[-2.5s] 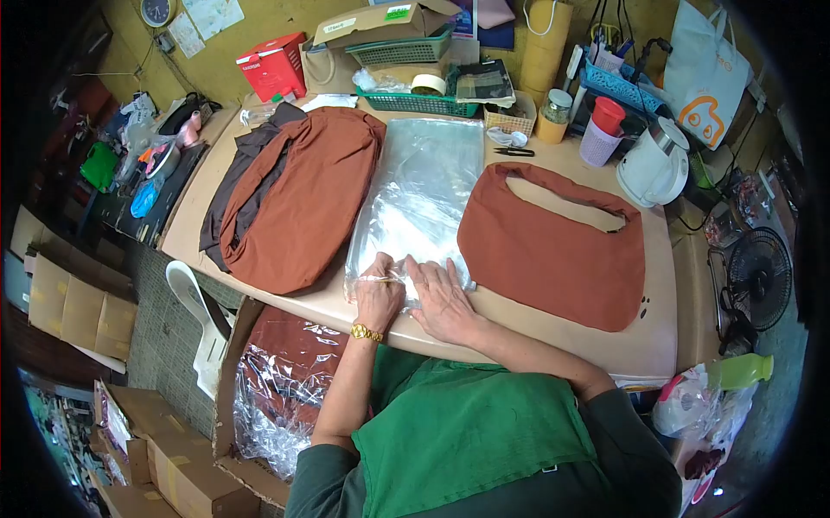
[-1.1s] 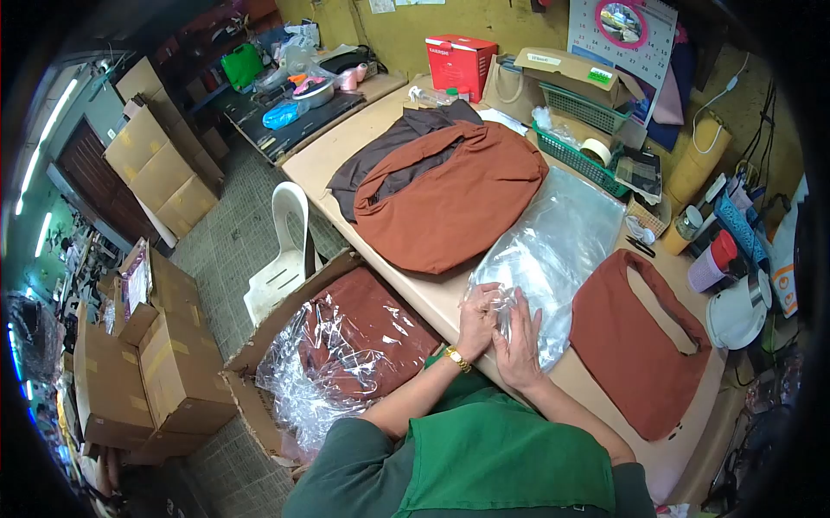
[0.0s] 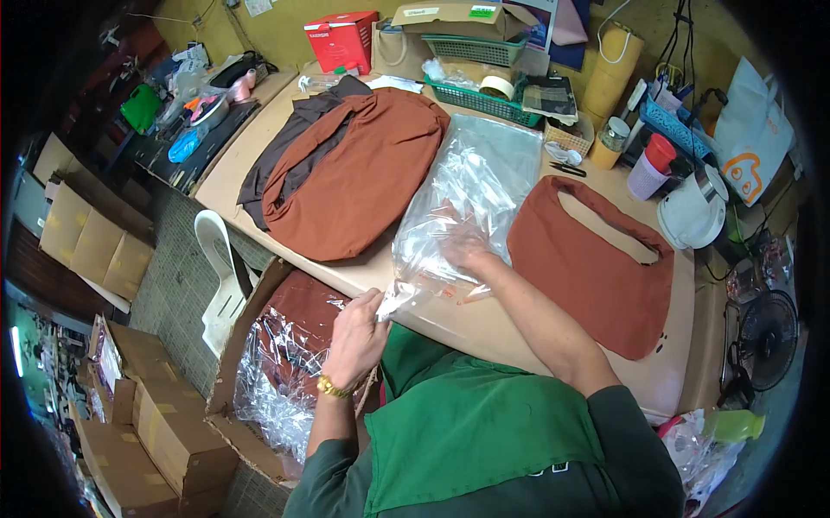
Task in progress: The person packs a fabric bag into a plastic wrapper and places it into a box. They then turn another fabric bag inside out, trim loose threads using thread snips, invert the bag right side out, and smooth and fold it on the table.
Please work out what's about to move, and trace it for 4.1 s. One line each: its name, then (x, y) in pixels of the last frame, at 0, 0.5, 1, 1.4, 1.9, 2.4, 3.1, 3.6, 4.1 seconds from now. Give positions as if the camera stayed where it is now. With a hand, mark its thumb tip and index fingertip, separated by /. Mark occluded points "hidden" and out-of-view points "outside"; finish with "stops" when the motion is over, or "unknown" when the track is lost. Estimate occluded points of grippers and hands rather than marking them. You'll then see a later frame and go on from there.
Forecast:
rust-brown fabric shoulder bag: (589, 271) (589, 271) (589, 271) (589, 271) (588, 268) (466, 268) stops
clear plastic wrapper: (456, 220) (247, 372) (305, 351) (470, 302) (464, 314) (424, 335) (460, 332) (475, 322) (477, 333)
left hand: (384, 311)/(392, 291) (127, 443)/(117, 435) (375, 329)/(364, 315) (525, 260)/(518, 253) (519, 231)/(502, 224) (471, 290)/(459, 259) (469, 290)/(446, 287) (445, 270)/(440, 277) (467, 292)/(454, 266)
right hand: (434, 240)/(430, 219) (448, 219)/(447, 190) (424, 335)/(417, 316) (571, 287)/(562, 297) (545, 305)/(542, 306) (507, 303)/(509, 305) (542, 266)/(545, 270) (593, 264)/(589, 271) (588, 264)/(586, 271)

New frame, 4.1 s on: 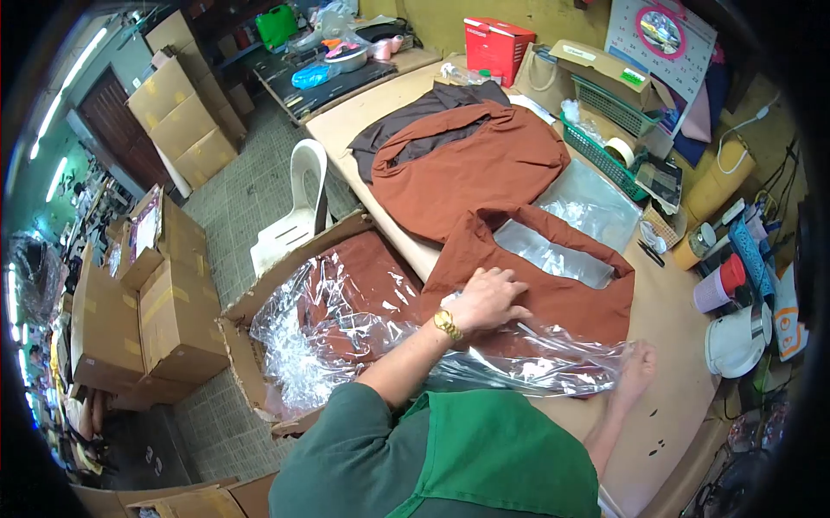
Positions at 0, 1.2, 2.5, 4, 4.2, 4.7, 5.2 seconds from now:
clear plastic wrapper: (519, 359) (548, 350) (529, 325) (557, 352) (542, 325) (554, 357) (545, 344)
left hand: (531, 317)/(528, 290) (506, 309)/(510, 305) (481, 252)/(496, 260) (490, 311)/(494, 320) (467, 244)/(475, 262) (473, 321)/(487, 322) (457, 307)/(487, 291)
right hand: (636, 343)/(631, 348) (661, 353)/(650, 353) (580, 389)/(579, 384) (674, 380)/(660, 378) (631, 388)/(615, 380) (668, 394)/(650, 388) (646, 386)/(646, 366)

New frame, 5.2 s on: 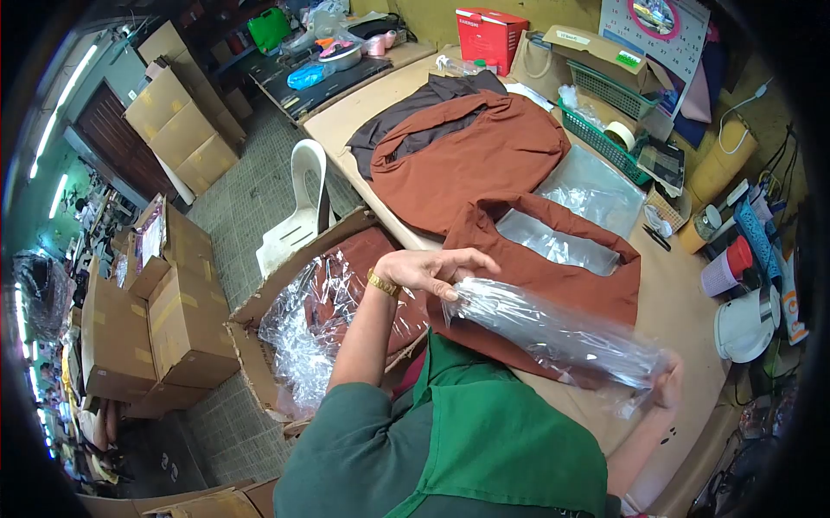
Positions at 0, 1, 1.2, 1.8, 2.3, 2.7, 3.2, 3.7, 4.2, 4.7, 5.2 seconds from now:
rust-brown fabric shoulder bag: (539, 285) (539, 285) (539, 285) (614, 368) (578, 342) (578, 339) (616, 357) (578, 350) (611, 300) (647, 286) (603, 287)
clear plastic wrapper: (551, 334) (585, 229) (584, 233) (646, 281) (564, 248) (560, 246) (596, 227) (625, 289) (634, 270) (657, 290) (619, 303)
left hand: (459, 300)/(489, 282) (561, 318)/(558, 275) (559, 321)/(560, 275) (592, 372)/(602, 324) (482, 282)/(491, 252) (512, 246)/(515, 254) (560, 245)/(580, 243) (565, 313)/(586, 294) (557, 311)/(596, 290) (619, 389)/(682, 356) (580, 407)/(627, 400)
right hand: (656, 374)/(655, 353) (608, 381)/(628, 356) (620, 418)/(627, 393) (629, 339)/(623, 327) (587, 310)/(581, 301) (577, 308)/(568, 293) (644, 358)/(650, 347) (609, 339)/(608, 332) (648, 287)/(651, 275) (610, 279)/(623, 252) (600, 263)/(619, 241)

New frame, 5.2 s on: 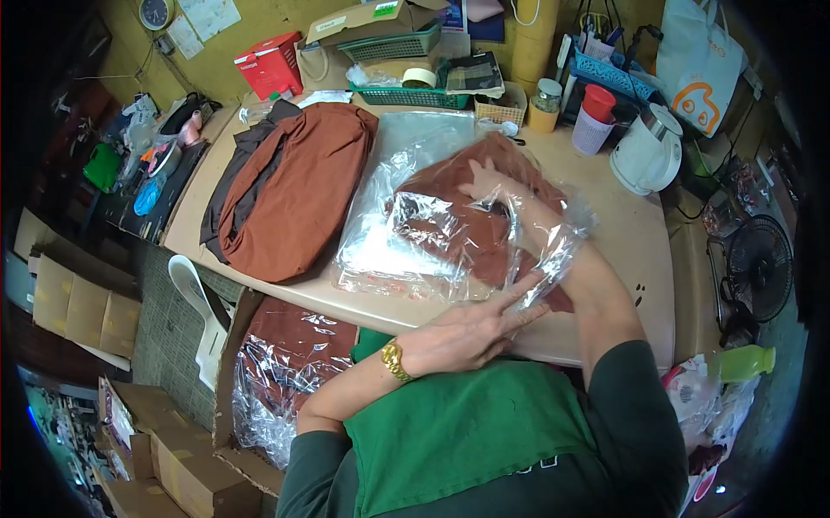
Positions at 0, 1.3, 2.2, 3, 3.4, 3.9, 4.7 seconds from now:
rust-brown fabric shoulder bag: (477, 218) (465, 224) (471, 221) (469, 243) (501, 240) (547, 241) (502, 260)
clear plastic wrapper: (486, 227) (484, 229) (497, 228) (491, 248) (509, 246) (554, 250) (516, 260)
left hand: (500, 346)/(543, 311) outside unknown
right hand: (455, 202)/(465, 169) (453, 240)/(463, 201) (458, 258)/(458, 216) (454, 235)/(448, 194) (493, 218)/(498, 177) (466, 257)/(470, 212) (468, 213)/(480, 183)

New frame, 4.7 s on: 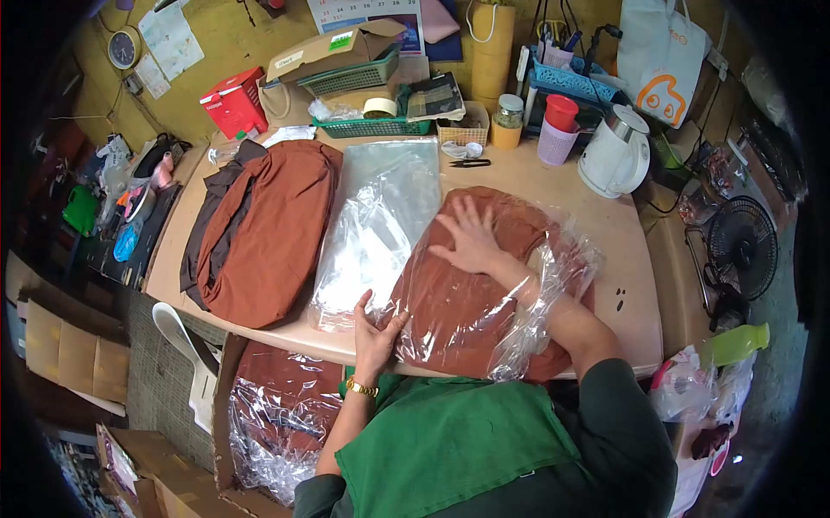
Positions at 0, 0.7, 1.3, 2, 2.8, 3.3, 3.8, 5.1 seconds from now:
rust-brown fabric shoulder bag: (477, 285) (468, 282) (402, 246) (420, 294) (398, 287) (425, 288) stops
clear plastic wrapper: (490, 285) (478, 282) (460, 252) (458, 292) (440, 297) (490, 290) stops
left hand: (402, 313)/(383, 298) (403, 329)/(401, 326) (320, 294)/(325, 290) (412, 283)/(385, 251) (583, 284)/(583, 261) (417, 249)/(401, 219) (419, 251)/(399, 221) unknown
right hand: (438, 243)/(447, 210) (548, 369)/(528, 340) (612, 204)/(606, 218) (606, 305)/(604, 306) (464, 262)/(455, 250) (477, 258)/(467, 241) (552, 365)/(537, 346) (652, 281)/(655, 276)

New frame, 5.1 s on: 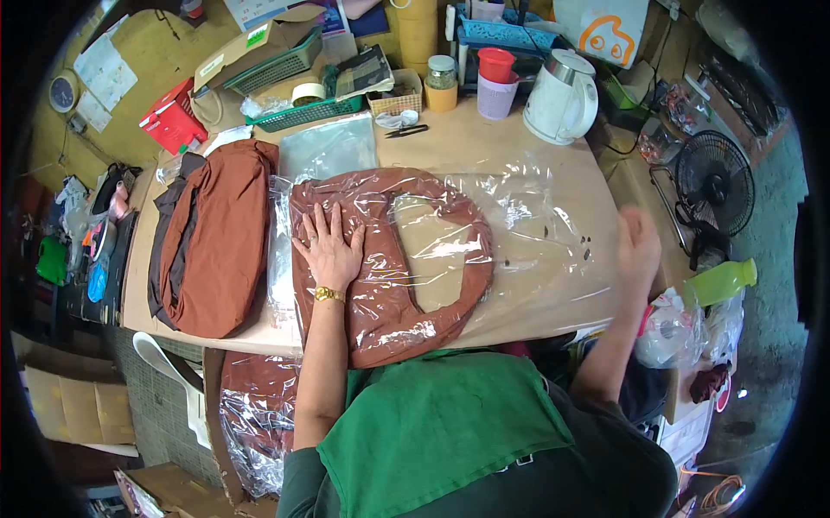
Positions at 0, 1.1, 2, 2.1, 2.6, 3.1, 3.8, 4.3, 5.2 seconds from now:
rust-brown fabric shoulder bag: (379, 268) (379, 268) (334, 224) (336, 259) (351, 267) (351, 267) (330, 286) (329, 286) (335, 297)
clear plastic wrapper: (438, 259) (409, 260) (344, 208) (356, 244) (392, 257) (398, 260) (316, 295) (269, 307) (303, 315)
right hand: (615, 226)/(618, 220) (512, 213)/(513, 206) outside (528, 102)/(530, 99) (514, 216)/(521, 193) (527, 229)/(533, 202) (525, 187)/(528, 182) (561, 130)/(549, 142) (545, 149)/(536, 157)

